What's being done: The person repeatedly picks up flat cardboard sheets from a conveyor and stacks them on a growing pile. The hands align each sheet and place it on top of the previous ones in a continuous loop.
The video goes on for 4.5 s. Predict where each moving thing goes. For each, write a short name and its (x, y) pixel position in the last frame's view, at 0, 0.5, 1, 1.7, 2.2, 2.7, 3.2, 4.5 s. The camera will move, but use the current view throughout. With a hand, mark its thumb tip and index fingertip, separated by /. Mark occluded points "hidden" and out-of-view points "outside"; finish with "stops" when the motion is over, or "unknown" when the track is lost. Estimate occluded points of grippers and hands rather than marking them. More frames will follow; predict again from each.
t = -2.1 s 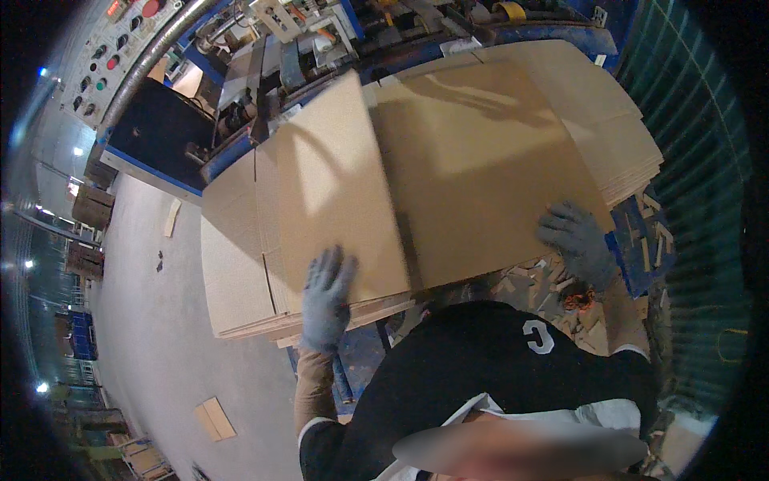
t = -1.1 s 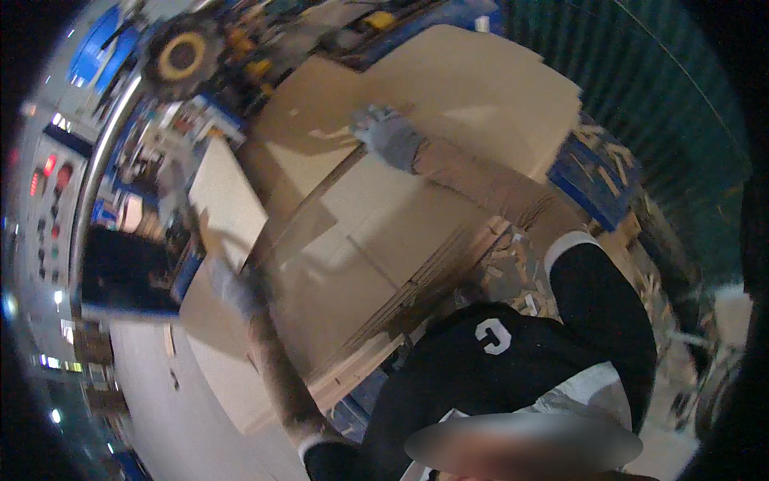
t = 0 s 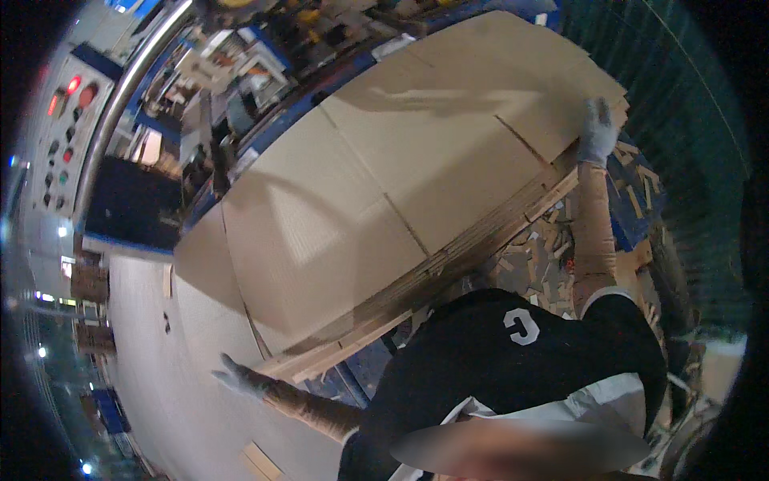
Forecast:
slotted cardboard box blank: (384, 186) (370, 216) (366, 179) (293, 86) hidden hidden hidden hidden
slotted cardboard box blank: hidden hidden (533, 79) (533, 79) (370, 190) (377, 202) (368, 180) hidden
slotted cardboard box blank: hidden hidden hidden hidden hidden hidden (532, 76) (382, 176)
left hand: (221, 355)/(213, 369) (250, 362)/(237, 350) (306, 308)/(300, 275) (253, 238)/(219, 251) (228, 367)/(230, 382) (238, 351)/(232, 342) (319, 299)/(314, 270) (218, 365)/(216, 380)
right hand: (585, 106)/(595, 98) (563, 178)/(558, 153) (488, 206)/(469, 176) (464, 106)/(460, 89) (591, 113)/(603, 103) (569, 169)/(567, 146) (492, 214)/(476, 186) (612, 99)/(615, 93)

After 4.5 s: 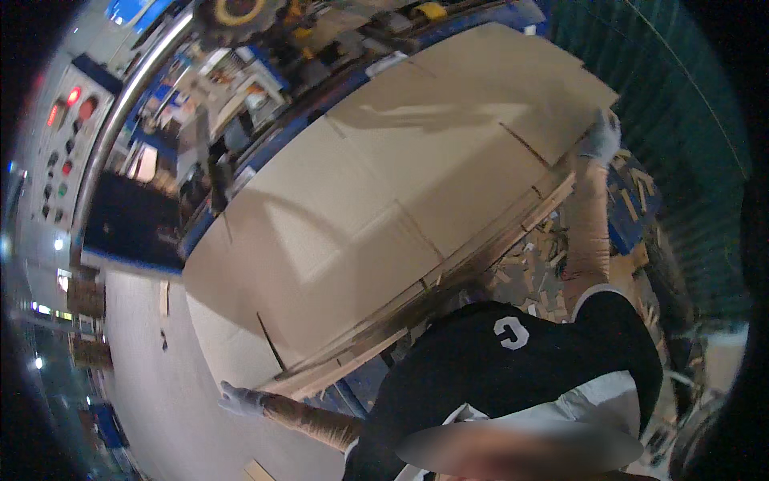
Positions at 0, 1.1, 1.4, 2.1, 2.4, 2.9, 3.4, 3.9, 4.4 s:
slotted cardboard box blank: (379, 192) (346, 181) (309, 130) hidden hidden hidden hidden hidden hidden
slotted cardboard box blank: hidden (386, 276) (386, 276) (370, 216) (332, 233) (366, 237) (374, 213) (316, 148) (294, 91)
left hand: (219, 382)/(216, 398) (313, 294)/(297, 263) (271, 209)/(248, 187) (221, 380)/(223, 394) (163, 393)/(155, 396) (236, 381)/(223, 374) (332, 328)/(333, 298) (286, 237)/(269, 211) (226, 348)/(208, 359)
right hand: (600, 106)/(603, 100) (460, 202)/(441, 171) (396, 139)/(387, 111) (559, 121)/(568, 109) (587, 117)/(607, 117) (604, 126)/(606, 107) (498, 246)/(479, 230) (418, 162)/(404, 125) (545, 136)/(568, 117)

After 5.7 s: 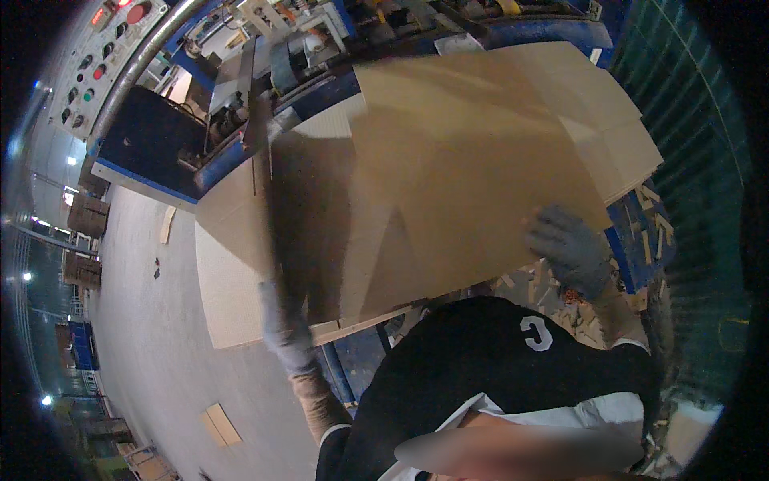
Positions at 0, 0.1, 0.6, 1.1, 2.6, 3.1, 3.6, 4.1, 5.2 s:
slotted cardboard box blank: (427, 192) (434, 194) (389, 137) (375, 87) hidden hidden hidden hidden hidden
slotted cardboard box blank: (601, 114) (601, 114) (601, 114) (601, 114) (430, 185) (376, 105) (353, 38) hidden hidden
slotted cardboard box blank: hidden hidden hidden hidden (599, 123) (599, 123) (599, 123) (429, 178) (429, 176)
left hand: (292, 307)/(276, 289) (332, 300)/(335, 269) (321, 245)/(314, 207) (291, 143)/(273, 128) (357, 293)/(365, 262) (325, 179)/(314, 148) (216, 301)/(206, 305) (191, 331)/(196, 328) (355, 290)/(362, 262)
right hand: (547, 257)/(532, 240) (536, 254)/(519, 244) (506, 191)/(495, 143) (438, 105)/(439, 79) (505, 263)/(489, 244) (458, 141)/(452, 104) (641, 125)/(646, 125) (667, 120)/(665, 107) (512, 264)/(503, 227)

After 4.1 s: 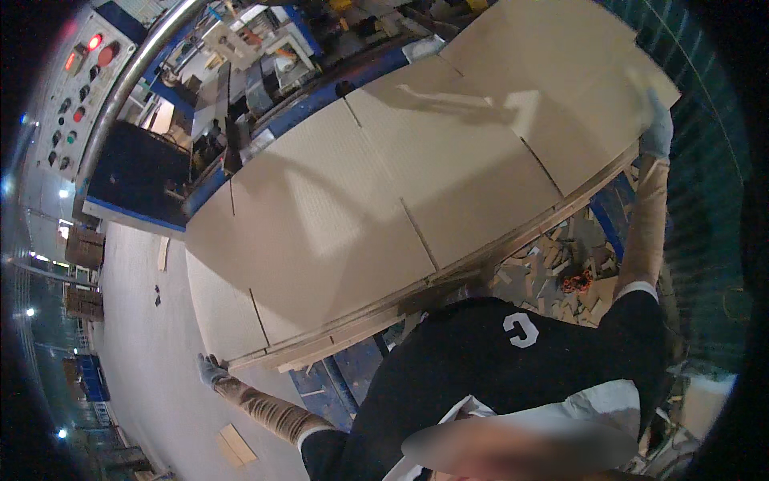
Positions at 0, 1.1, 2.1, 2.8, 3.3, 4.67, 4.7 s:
slotted cardboard box blank: (396, 192) (402, 188) (329, 52) hidden hidden hidden hidden
slotted cardboard box blank: hidden (568, 106) (568, 106) (379, 191) (373, 213) (337, 76) (338, 67)
left hand: (195, 356)/(199, 353) (343, 305)/(348, 277) (220, 293)/(195, 306) (179, 367)/(178, 357) (208, 341)/(202, 334) (262, 183)/(243, 174) (255, 190)/(240, 183)
right hand: (646, 99)/(643, 85) (496, 266)/(483, 229) (595, 96)/(598, 97) (629, 118)/(636, 116) (630, 115)/(630, 97) (430, 104)/(433, 83) (436, 105)/(441, 87)

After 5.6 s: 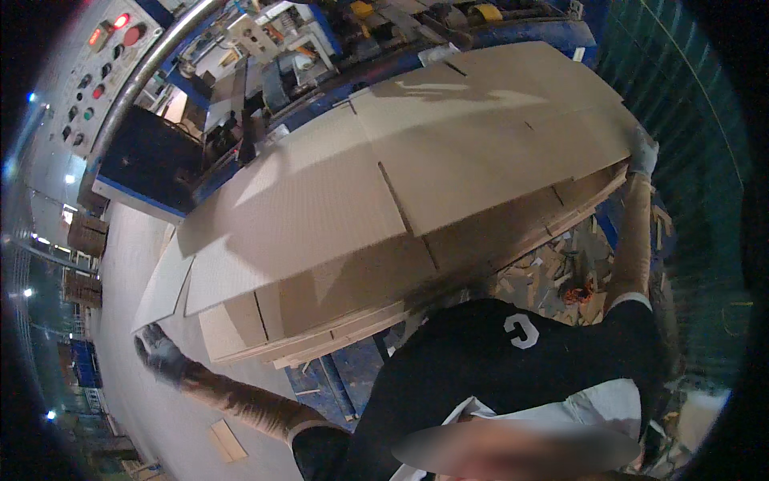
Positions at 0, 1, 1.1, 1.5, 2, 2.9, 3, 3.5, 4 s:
slotted cardboard box blank: (390, 168) (402, 177) (385, 159) (354, 94) hidden hidden hidden hidden hidden
slotted cardboard box blank: (415, 259) (415, 259) (415, 259) (415, 259) (408, 176) (447, 216) (439, 206) (423, 185) (385, 150)
left hand: (141, 345)/(135, 335) (327, 293)/(332, 262) (323, 270)/(321, 238) (291, 166)/(274, 149) (227, 330)/(224, 343) (232, 359)/(228, 361) (234, 356)/(226, 356) (349, 289)/(361, 257) (343, 255)/(348, 224)
right hand: (638, 123)/(641, 122) (499, 237)/(488, 194) (495, 210)/(483, 162) (434, 115)/(430, 86) (645, 152)/(646, 156) (673, 110)/(669, 86) (622, 161)/(619, 133) (509, 260)/(497, 231) (511, 173)/(501, 129)

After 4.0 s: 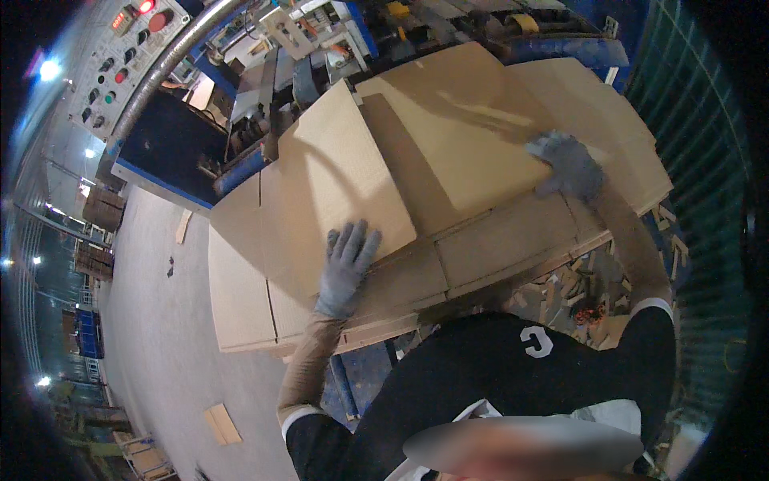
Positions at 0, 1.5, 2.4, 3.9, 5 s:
slotted cardboard box blank: (439, 259) (415, 196) (440, 195) hidden hidden
slotted cardboard box blank: hidden (423, 283) (423, 283) (420, 201) (445, 198)
left hand: (364, 261)/(373, 231) (169, 334)/(170, 324) (351, 306)/(363, 274) (229, 310)/(217, 323) (358, 308)/(367, 279)
right hand: (539, 194)/(533, 148) (645, 162)/(656, 152) (538, 272)/(523, 248) (619, 165)/(631, 149) (542, 274)/(527, 258)

